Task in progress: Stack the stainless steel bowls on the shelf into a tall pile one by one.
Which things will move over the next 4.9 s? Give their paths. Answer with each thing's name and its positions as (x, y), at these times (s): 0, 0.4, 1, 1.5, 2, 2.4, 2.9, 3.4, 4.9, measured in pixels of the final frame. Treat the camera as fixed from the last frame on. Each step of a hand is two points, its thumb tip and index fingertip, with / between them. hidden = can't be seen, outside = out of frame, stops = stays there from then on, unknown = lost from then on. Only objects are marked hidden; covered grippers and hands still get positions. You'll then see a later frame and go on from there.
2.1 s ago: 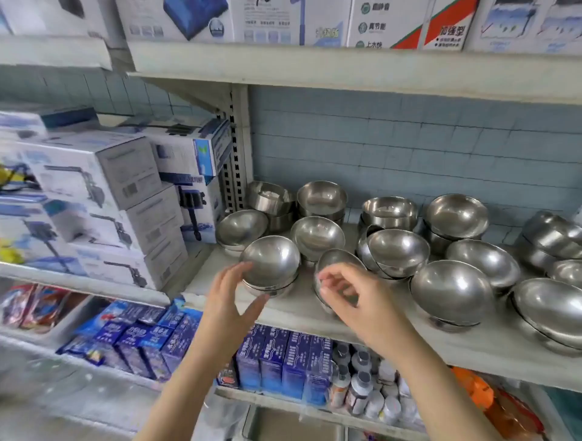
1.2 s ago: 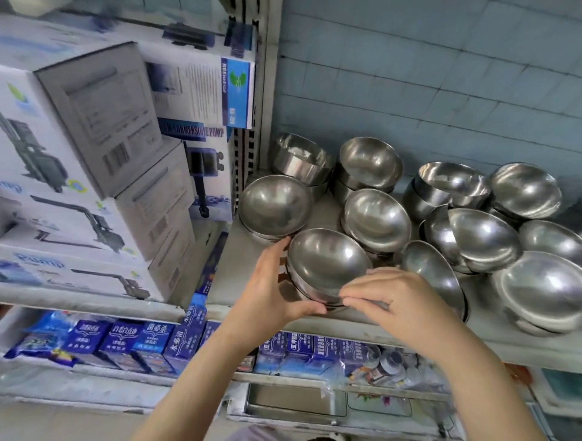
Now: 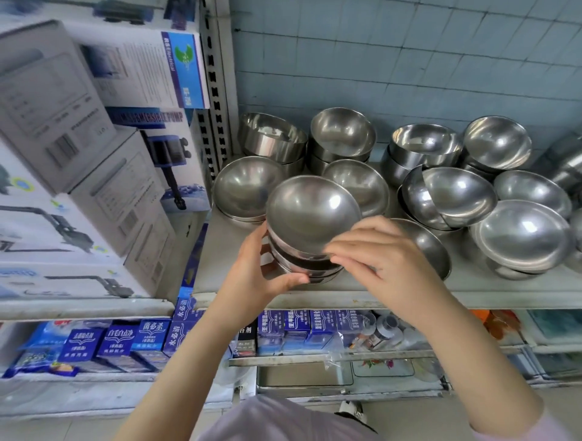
nested pair of steel bowls: (305, 266) (304, 271) (307, 271) (310, 273) (307, 273) (308, 274) (316, 275) stops
steel bowl: (313, 216) (312, 226) (312, 227) (304, 241) (306, 263) (305, 264) (312, 264) stops
steel bowl: (420, 247) (420, 247) (407, 252) (338, 191) (306, 217) (313, 218) (317, 221) stops
left hand: (309, 280)/(276, 220) (308, 278)/(277, 220) (307, 279)/(275, 222) (312, 280)/(276, 222) (310, 280)/(274, 226) (311, 280)/(274, 228) (318, 278)/(275, 216) (304, 260)/(275, 217) (308, 262)/(274, 218)
right hand: (335, 256)/(323, 248) (335, 262)/(323, 254) (391, 286)/(393, 277) (355, 236)/(348, 222) (332, 252)/(325, 247) (339, 256)/(332, 253) (342, 254)/(332, 238) (344, 259)/(354, 203) (349, 247)/(347, 240)

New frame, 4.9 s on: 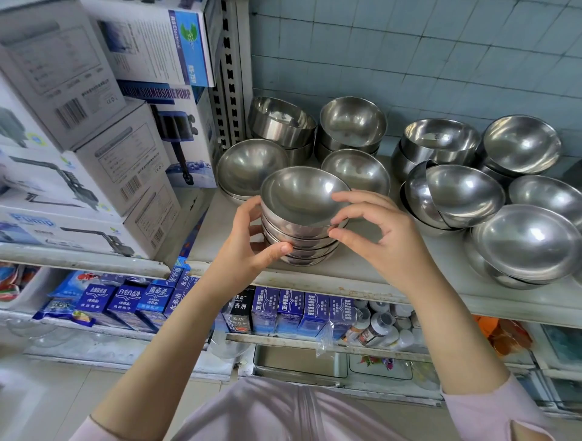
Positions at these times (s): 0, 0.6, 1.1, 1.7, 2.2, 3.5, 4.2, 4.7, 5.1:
steel bowl: (305, 200) (306, 199) (307, 199) (304, 229) (303, 232) (308, 231) (305, 200) (300, 231) (305, 228)
steel bowl: (357, 173) (357, 173) (364, 185) (310, 179) (309, 185) (306, 186) (306, 192) (305, 216) (312, 214)
steel bowl: hidden (364, 214) (364, 214) (364, 214) (364, 214) (366, 191) (330, 146) (313, 173) (323, 172)
left hand: (292, 242)/(268, 198) (291, 243)/(268, 198) (291, 244)/(268, 199) (291, 244)/(266, 199) (290, 243)/(266, 200) (294, 244)/(268, 200) (293, 246)/(268, 201) (292, 246)/(267, 200) (301, 260)/(271, 203)
right hand: (331, 231)/(331, 224) (372, 219)/(367, 194) (374, 203)/(374, 197) (337, 211)/(335, 204) (335, 220)/(333, 213) (371, 220)/(369, 206) (361, 186)/(355, 180) (336, 209)/(331, 200) (381, 213)/(390, 177)

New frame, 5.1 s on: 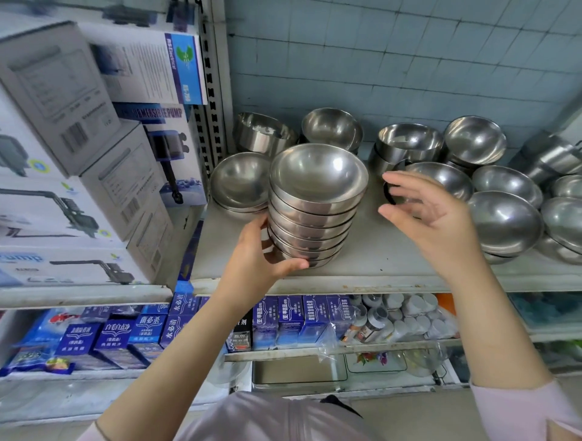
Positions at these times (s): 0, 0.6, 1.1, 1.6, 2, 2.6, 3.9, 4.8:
nested pair of steel bowls: (307, 258) (348, 227) (355, 210) stops
steel bowl: (308, 244) (347, 216) (353, 198) (358, 193) stops
steel bowl: (309, 232) (351, 206) (358, 188) (359, 183) stops
steel bowl: (312, 218) (351, 195) (353, 176) (365, 167) stops
steel bowl: (318, 177) (357, 158) (356, 143) (371, 141) stops
nested pair of steel bowls: (438, 182) (438, 182) (447, 184) (485, 184) (454, 232) (316, 236) (297, 226) (281, 242)
nested pair of steel bowls: (242, 183) (242, 183) (242, 183) (242, 183) (242, 183) (242, 183) (246, 183) (279, 172)
left hand: (309, 262)/(270, 212) (356, 235)/(316, 199) (364, 218)/(323, 190) (430, 225)/(389, 197) (427, 277)/(379, 225) (320, 273)/(272, 234) (260, 214)/(222, 181) (273, 223)/(251, 152)
right hand: (381, 209)/(387, 175) (426, 207)/(425, 187) (419, 212)/(419, 203) (461, 208)/(460, 203) (460, 275)/(454, 267) (342, 260)/(340, 256) (326, 257)/(326, 252) (319, 219)/(341, 151)

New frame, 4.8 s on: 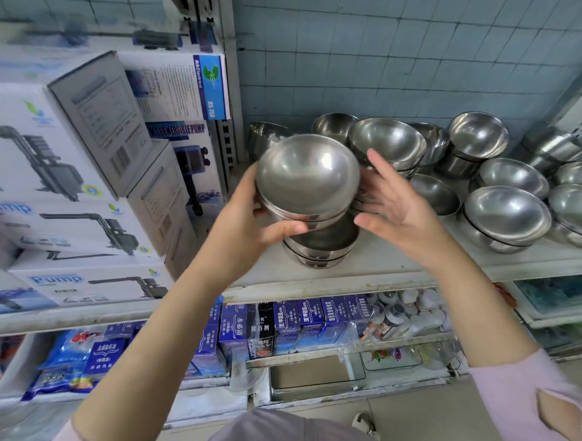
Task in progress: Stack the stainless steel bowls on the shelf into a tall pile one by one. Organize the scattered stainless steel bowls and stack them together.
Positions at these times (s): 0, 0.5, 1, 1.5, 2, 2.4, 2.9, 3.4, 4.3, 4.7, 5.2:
steel bowl: (387, 144) (387, 144) (387, 144) (387, 144) (381, 144) (309, 166) (302, 187) stops
nested pair of steel bowls: (321, 242) (321, 242) (328, 254) (321, 253) (304, 246) (301, 247) (300, 248) (300, 244) stops
nested pair of steel bowls: (307, 180) (325, 208) (324, 208) (318, 207) (302, 201) (300, 220) (298, 231) (301, 227) stops
steel bowl: (433, 196) (433, 196) (433, 196) (433, 196) (433, 196) (433, 196) (433, 196) (433, 196) (445, 194) (447, 201) (506, 176)
nested pair of steel bowls: (506, 218) (506, 218) (506, 218) (506, 218) (506, 218) (506, 218) (506, 218) (506, 218) (496, 225) (498, 223) (482, 228)
left hand: (307, 229)/(277, 162) (326, 240)/(294, 185) (325, 240)/(295, 186) (325, 265)/(292, 214) (311, 254)/(276, 206) (311, 256)/(277, 205) (308, 254)/(274, 205) (319, 275)/(304, 258) (450, 223)/(402, 201) (450, 229)/(400, 202) (510, 209)/(445, 174)
right hand: (351, 222)/(364, 156) (352, 237)/(359, 185) (353, 235)/(361, 186) (401, 163)/(397, 140) (401, 149)/(400, 134) (338, 191)/(331, 190) (328, 214)/(320, 203) (404, 235)/(404, 213) (532, 247)/(539, 191) (544, 250)/(544, 189) (522, 263)/(522, 207)

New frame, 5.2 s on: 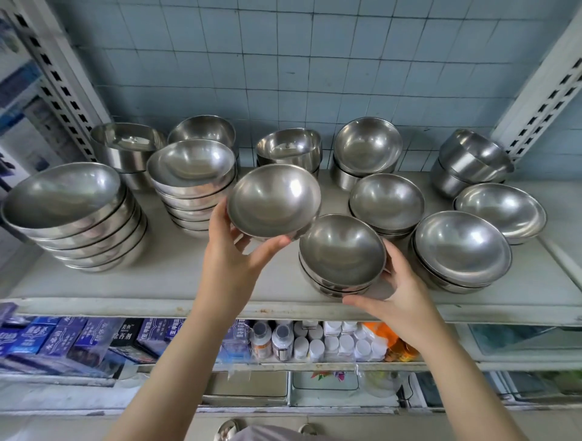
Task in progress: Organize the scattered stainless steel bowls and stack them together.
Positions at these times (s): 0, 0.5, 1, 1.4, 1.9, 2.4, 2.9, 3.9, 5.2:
steel bowl: (274, 201) (333, 242) (329, 246) (313, 225) (311, 223) (296, 236) (303, 252) (300, 247) (283, 243)
nested pair of steel bowls: (342, 255) (324, 286) (326, 288) (311, 262) (309, 260) (309, 260) (308, 263) (300, 259) (284, 254)
steel bowl: (387, 201) (387, 201) (387, 201) (387, 201) (382, 201) (324, 195) (312, 212) (302, 213) (284, 232)
steel bowl: (389, 233) (389, 233) (389, 233) (389, 233) (389, 233) (389, 233) (389, 233) (327, 167) (291, 194)
left hand: (290, 240)/(244, 193) (330, 279)/(293, 214) (330, 296)/(277, 222) (312, 272)/(290, 216) (311, 273)/(284, 213) (312, 272)/(283, 212) (311, 273)/(279, 216) (304, 268)/(266, 213) (445, 304)/(407, 238)
right hand: (340, 304)/(369, 235) (327, 302)/(351, 238) (333, 302)/(359, 229) (379, 221)/(409, 150) (373, 235)/(390, 163) (324, 243)/(328, 149) (319, 255)/(317, 157) (320, 206)/(328, 129) (469, 286)/(499, 232)

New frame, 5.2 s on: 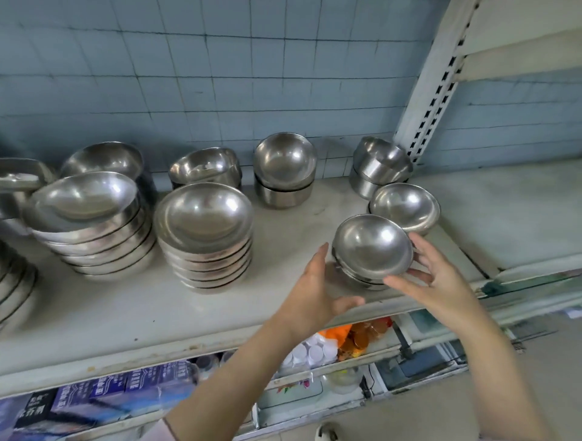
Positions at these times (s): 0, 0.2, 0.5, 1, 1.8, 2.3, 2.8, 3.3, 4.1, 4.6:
nested pair of steel bowls: (371, 249) (374, 248) (364, 240) (345, 231) (347, 253) (343, 258) (355, 256) (354, 257) (349, 261) (350, 261)
steel bowl: (405, 207) (405, 207) (405, 207) (408, 208) (348, 215) (336, 222) (330, 223) (329, 222) (331, 248) (333, 247)
steel bowl: hidden hidden hidden (473, 223) (473, 223) (473, 223) (473, 223) (478, 211) (406, 228) (371, 222)
left hand: (366, 304)/(330, 245) (374, 292)/(333, 235) (355, 283)/(320, 232) (344, 271)/(300, 233) (347, 263)/(302, 234) (338, 266)/(301, 236) (348, 264)/(303, 235) stops
right hand: (382, 284)/(403, 228) (388, 284)/(400, 231) (379, 268)/(383, 222) (407, 235)/(417, 181) (354, 247)/(352, 187) (345, 257)/(337, 197) (415, 239)/(418, 181) (419, 223)/(418, 179) (353, 241)/(344, 184) (389, 200)/(352, 210)

